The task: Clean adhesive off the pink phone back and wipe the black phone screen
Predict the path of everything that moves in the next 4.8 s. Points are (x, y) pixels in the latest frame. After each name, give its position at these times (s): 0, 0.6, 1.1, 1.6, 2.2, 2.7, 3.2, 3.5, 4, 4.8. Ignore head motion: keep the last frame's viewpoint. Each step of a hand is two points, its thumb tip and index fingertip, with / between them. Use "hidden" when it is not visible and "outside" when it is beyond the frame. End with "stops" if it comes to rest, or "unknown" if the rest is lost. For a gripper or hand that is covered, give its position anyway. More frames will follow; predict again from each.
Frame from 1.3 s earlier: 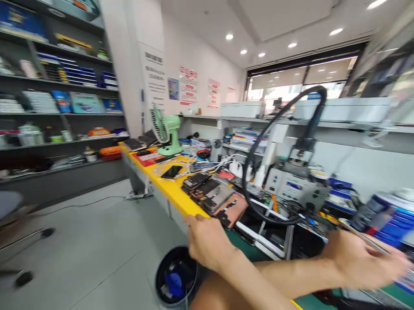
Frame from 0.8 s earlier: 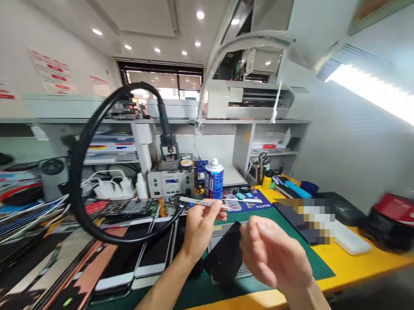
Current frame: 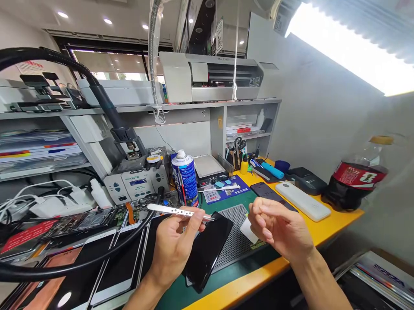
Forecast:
metal tweezers: (180, 212) (198, 217) (234, 199) (229, 204) stops
black phone screen with pink back: (208, 250) (208, 250) (208, 250) (213, 240) (217, 240) (205, 228) (208, 233) (211, 241) (217, 241) (213, 241)
white cleaning wipe: (248, 229) (248, 229) (248, 229) (248, 229) (255, 232) (260, 230) (269, 225) (270, 225) (253, 231) (266, 232)
left hand: (202, 212)/(205, 217) (215, 223)/(218, 234) (199, 211)/(200, 211) (225, 265)/(217, 225) (219, 269)/(216, 223) (210, 232)/(209, 207) (204, 213)/(233, 227) (217, 227)/(232, 230) (226, 232)/(229, 226) (220, 230)/(233, 232)
right hand: (259, 204)/(258, 212) (218, 231)/(214, 236) (244, 199)/(243, 193) (246, 203)/(244, 196) (257, 228)/(256, 224) (255, 224)/(253, 217) (256, 221)/(257, 225) (258, 218)/(255, 225) (237, 219)/(239, 231) (246, 219)/(246, 232)

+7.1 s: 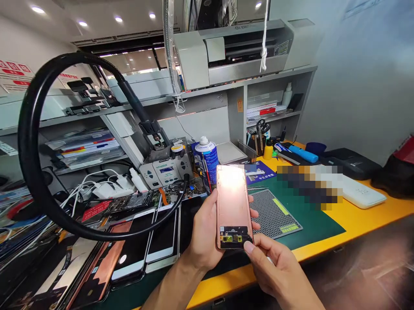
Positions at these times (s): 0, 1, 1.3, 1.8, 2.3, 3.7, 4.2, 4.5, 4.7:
black phone screen with pink back: (233, 207) (232, 210) (231, 210) (233, 210) (236, 212) (237, 214) (232, 208) (238, 214) (240, 211)
white cleaning wipe: hidden hidden (257, 261) (254, 252) (256, 257) hidden hidden (270, 264) (271, 259)
left hand: (218, 187)/(253, 198) (215, 191)/(248, 197) (216, 190)/(247, 195) (216, 193)/(249, 198) (217, 193)/(254, 201) (219, 198)/(256, 203) (215, 190)/(250, 194) (233, 199)/(243, 192) (239, 203)/(242, 192)
right hand: (245, 239)/(244, 255) (232, 231)/(240, 249) (244, 231)/(254, 258) (227, 237)/(235, 250) (231, 236)/(242, 255) (234, 235)/(235, 250) (263, 250)/(253, 253) (240, 266)/(241, 234) (239, 255)/(242, 244)

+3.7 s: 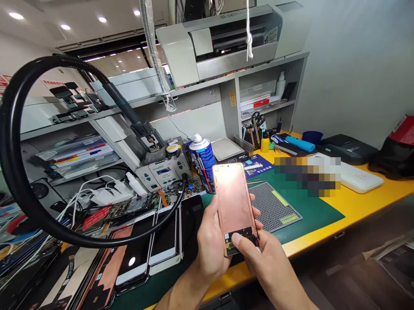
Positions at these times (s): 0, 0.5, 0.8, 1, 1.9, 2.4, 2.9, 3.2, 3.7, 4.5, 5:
black phone screen with pink back: (235, 209) (229, 204) (236, 210) (237, 207) (241, 207) (206, 193) (230, 218) (227, 220) (220, 217) (229, 222) (226, 219)
white cleaning wipe: hidden hidden (270, 256) (270, 251) (276, 285) (271, 231) (263, 220) (260, 218) (259, 217) (271, 217) (264, 220)
left hand: (215, 195)/(253, 198) (211, 187)/(247, 189) (228, 195)/(239, 187) (235, 199)/(238, 187) (209, 175)/(256, 184) (196, 174)/(221, 181) (251, 210)/(248, 221) (245, 206)/(250, 217) (225, 191)/(247, 206) (229, 195)/(257, 211) (225, 194)/(255, 211)
right hand: (232, 231)/(235, 245) (263, 243)/(254, 246) (241, 261)/(240, 229) (239, 250)/(242, 238) (272, 215)/(232, 272) (271, 210)/(253, 210) (274, 188)/(248, 191) (273, 194)/(248, 190) (278, 223)/(263, 213) (260, 194)/(264, 206) (272, 198)/(261, 216)

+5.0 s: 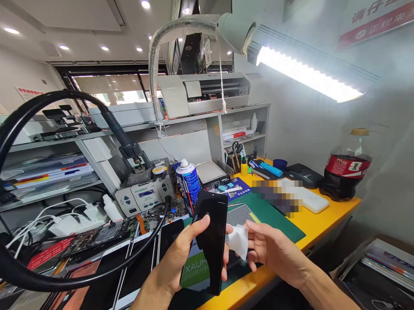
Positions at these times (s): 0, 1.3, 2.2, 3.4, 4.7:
black phone screen with pink back: (206, 242) (209, 247) (192, 229) (191, 231) (201, 234)
white cleaning wipe: (238, 240) (247, 243) (217, 279) (241, 237) (236, 260)
left hand: (206, 216)/(231, 232) (208, 219)/(236, 235) (187, 212)/(204, 208) (190, 212)/(202, 207) (202, 214)/(210, 212)
right hand: (244, 219)/(237, 237) (253, 237)/(238, 234) (210, 265)/(215, 277) (235, 231)/(232, 229) (232, 251)/(229, 262)

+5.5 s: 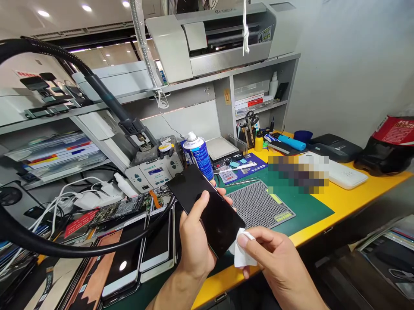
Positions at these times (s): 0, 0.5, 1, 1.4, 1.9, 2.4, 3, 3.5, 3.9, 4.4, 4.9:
black phone screen with pink back: (207, 211) (207, 211) (209, 212) (214, 212) (228, 218) (240, 233) (236, 228) (243, 237) (238, 234) (233, 229) (228, 240)
white cleaning wipe: (243, 249) (233, 263) (257, 237) (249, 234) (252, 250) (253, 192) (252, 252) (263, 176) (267, 189) (246, 196) (229, 191)
left hand: (207, 191)/(214, 187) (208, 191)/(214, 186) (208, 190)/(217, 185) (213, 191)/(230, 195) (229, 193)/(234, 197) (243, 201)/(253, 203) (238, 197)/(246, 202) (251, 204)/(263, 200) (240, 201)/(251, 204) (225, 188)/(254, 205) (214, 187)/(247, 213)
right hand: (239, 236)/(236, 250) (225, 250)/(225, 265) (252, 227)/(249, 234) (249, 244)/(244, 244) (252, 254)/(247, 261) (253, 198)/(247, 196) (251, 260)/(245, 258) (262, 177)/(258, 182) (267, 190)/(261, 199) (249, 204)/(242, 205) (243, 203)/(223, 190)

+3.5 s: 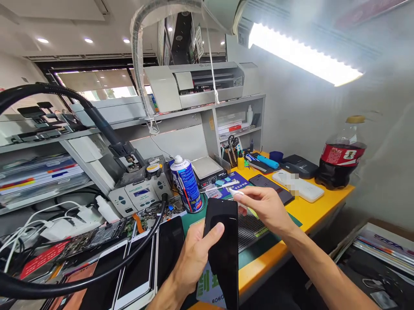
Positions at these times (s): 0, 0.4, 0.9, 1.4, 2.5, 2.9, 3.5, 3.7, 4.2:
black phone screen with pink back: (219, 251) (217, 251) (213, 246) (208, 257) (203, 245) (205, 229) (199, 233) (201, 235) (203, 229)
white cleaning wipe: (237, 194) (240, 205) (225, 213) (211, 210) (203, 200) (192, 264) outside (213, 253) (196, 264)
left hand: (226, 219)/(237, 215) (219, 218)/(229, 221) (207, 207)/(231, 221) (198, 206)/(224, 229) (190, 206)/(213, 216) (183, 207)/(211, 214) (189, 204)/(213, 212) (192, 205)/(215, 212) (189, 207)/(220, 214)
right hand: (236, 195)/(234, 200) (239, 207)/(237, 215) (228, 220)/(222, 222) (222, 220)/(205, 208) (217, 212)/(199, 203) (207, 272)/(186, 272) (209, 293)/outside (222, 256)/(210, 257) outside/(187, 267)

